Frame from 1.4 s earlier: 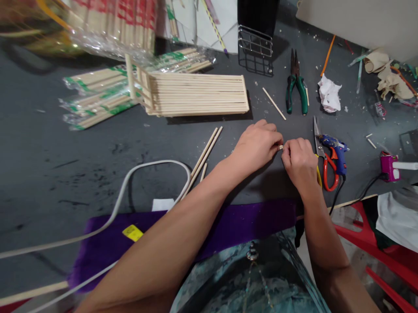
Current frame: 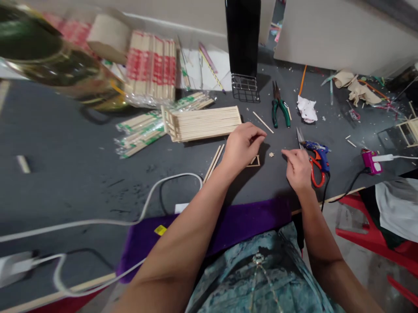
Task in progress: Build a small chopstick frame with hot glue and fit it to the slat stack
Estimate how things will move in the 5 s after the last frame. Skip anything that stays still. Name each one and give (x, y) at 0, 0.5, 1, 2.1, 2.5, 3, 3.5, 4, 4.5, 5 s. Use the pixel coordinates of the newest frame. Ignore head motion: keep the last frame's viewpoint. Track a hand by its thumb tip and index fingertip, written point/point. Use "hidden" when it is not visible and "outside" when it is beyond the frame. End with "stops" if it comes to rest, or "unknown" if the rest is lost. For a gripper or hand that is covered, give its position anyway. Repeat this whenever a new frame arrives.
tiny wooden chopstick piece: (271, 155) (271, 155) (271, 155) (260, 147) (259, 150) (258, 150) (257, 152) (259, 152) (261, 153) (266, 157)
left hand: (262, 136)/(267, 138) (247, 142)/(254, 140) (236, 158)/(243, 157) (249, 147)/(255, 151) (258, 153)/(261, 157) (260, 153)/(258, 158) (256, 150)/(260, 158) (258, 152)/(259, 156) (261, 154)/(262, 157) (267, 159)/(267, 161)
right hand: (291, 158)/(281, 151) (285, 163)/(272, 153) (289, 154)/(283, 150) (260, 152)/(256, 148) (259, 153)/(258, 149) (263, 150)/(256, 149) (261, 154)/(257, 152) (259, 159)/(261, 158) (274, 158)/(271, 165) (274, 154)/(271, 163)

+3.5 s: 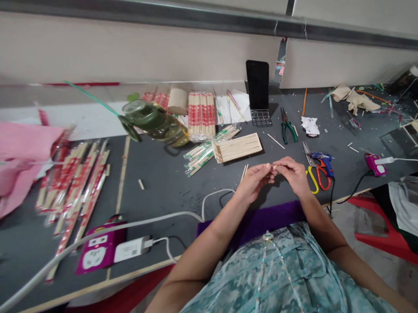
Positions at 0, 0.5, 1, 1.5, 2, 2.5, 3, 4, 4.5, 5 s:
left hand: (272, 165)/(275, 170) (274, 166)/(274, 168) (276, 167)/(276, 168) (280, 171)/(280, 172) (277, 168)/(277, 169) (278, 171)/(277, 172) (280, 172)/(279, 171) stops
right hand: (275, 167)/(272, 166) (274, 170)/(276, 169) (284, 169)/(283, 174) (284, 167)/(283, 173) (302, 159)/(299, 150) (283, 171)/(277, 172) (287, 166)/(286, 165) (279, 172)/(278, 169) stops

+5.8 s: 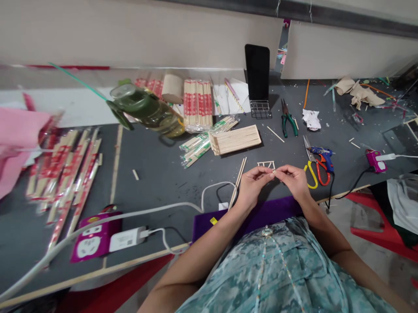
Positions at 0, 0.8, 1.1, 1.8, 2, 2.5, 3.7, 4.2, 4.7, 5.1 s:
tiny wooden chopstick piece: (273, 173) (272, 172) (271, 173) (272, 174) (274, 176) (275, 181) (266, 166) stops
blue hot glue gun: (325, 155) (325, 155) (325, 155) (325, 155) (325, 155) (325, 155) (324, 154) (326, 157) (296, 175) (296, 175)
left hand: (276, 175)/(272, 173) (269, 173)/(269, 170) (271, 175)/(270, 171) (274, 175)/(276, 173) (274, 174)/(273, 176) (276, 182)/(273, 184) (266, 167)/(266, 164) (265, 166)/(265, 162) stops
right hand: (274, 172)/(274, 174) (276, 175)/(272, 172) (276, 174)/(272, 174) (276, 175)/(271, 171) (274, 177)/(274, 175) (275, 180)/(275, 180) (324, 157)/(326, 160) (321, 170)/(319, 167) (293, 188)/(290, 185) (293, 188)/(291, 186)

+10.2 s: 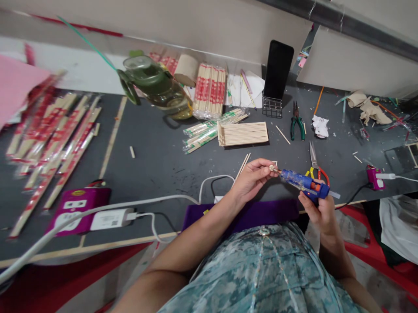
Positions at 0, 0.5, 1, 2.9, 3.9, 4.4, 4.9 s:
tiny wooden chopstick piece: (272, 168) (272, 168) (273, 170) (271, 165) (268, 160) (266, 171) (269, 174)
blue hot glue gun: (308, 185) (309, 186) (308, 186) (326, 182) (330, 140) stops
left hand: (272, 171)/(271, 167) (272, 171)/(271, 168) (273, 172)/(271, 169) (270, 168)/(269, 165) (266, 161)/(266, 161) (265, 170)/(267, 172) (269, 174)/(270, 177)
right hand: (299, 197)/(300, 187) (299, 198)/(300, 187) (298, 198)/(299, 188) (317, 196)/(309, 198) (323, 143)/(323, 146) (282, 172)/(280, 170) (272, 181)/(272, 173)

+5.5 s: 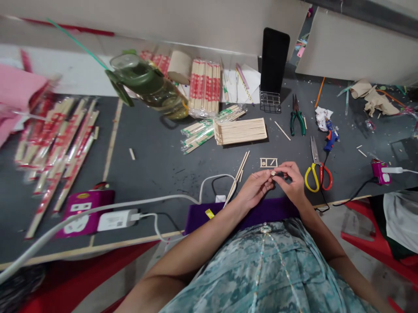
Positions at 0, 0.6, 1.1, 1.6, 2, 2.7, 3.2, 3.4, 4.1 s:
tiny wooden chopstick piece: (273, 173) (287, 162) (289, 150) stops
left hand: (272, 172)/(272, 177) (273, 175)/(272, 174) (255, 170)/(256, 167) (251, 170)/(256, 165) (259, 168)/(261, 161) (261, 163)/(261, 157) (277, 193)/(271, 192) (280, 206)/(288, 200) (274, 197)/(274, 179)
right hand: (275, 176)/(273, 172) (288, 165)/(289, 162) (291, 151)/(290, 149) (286, 163)/(291, 174) (281, 165)/(280, 168) (286, 158)/(285, 162) (284, 178)/(284, 186) (278, 195)/(277, 196) (280, 189)/(281, 188)

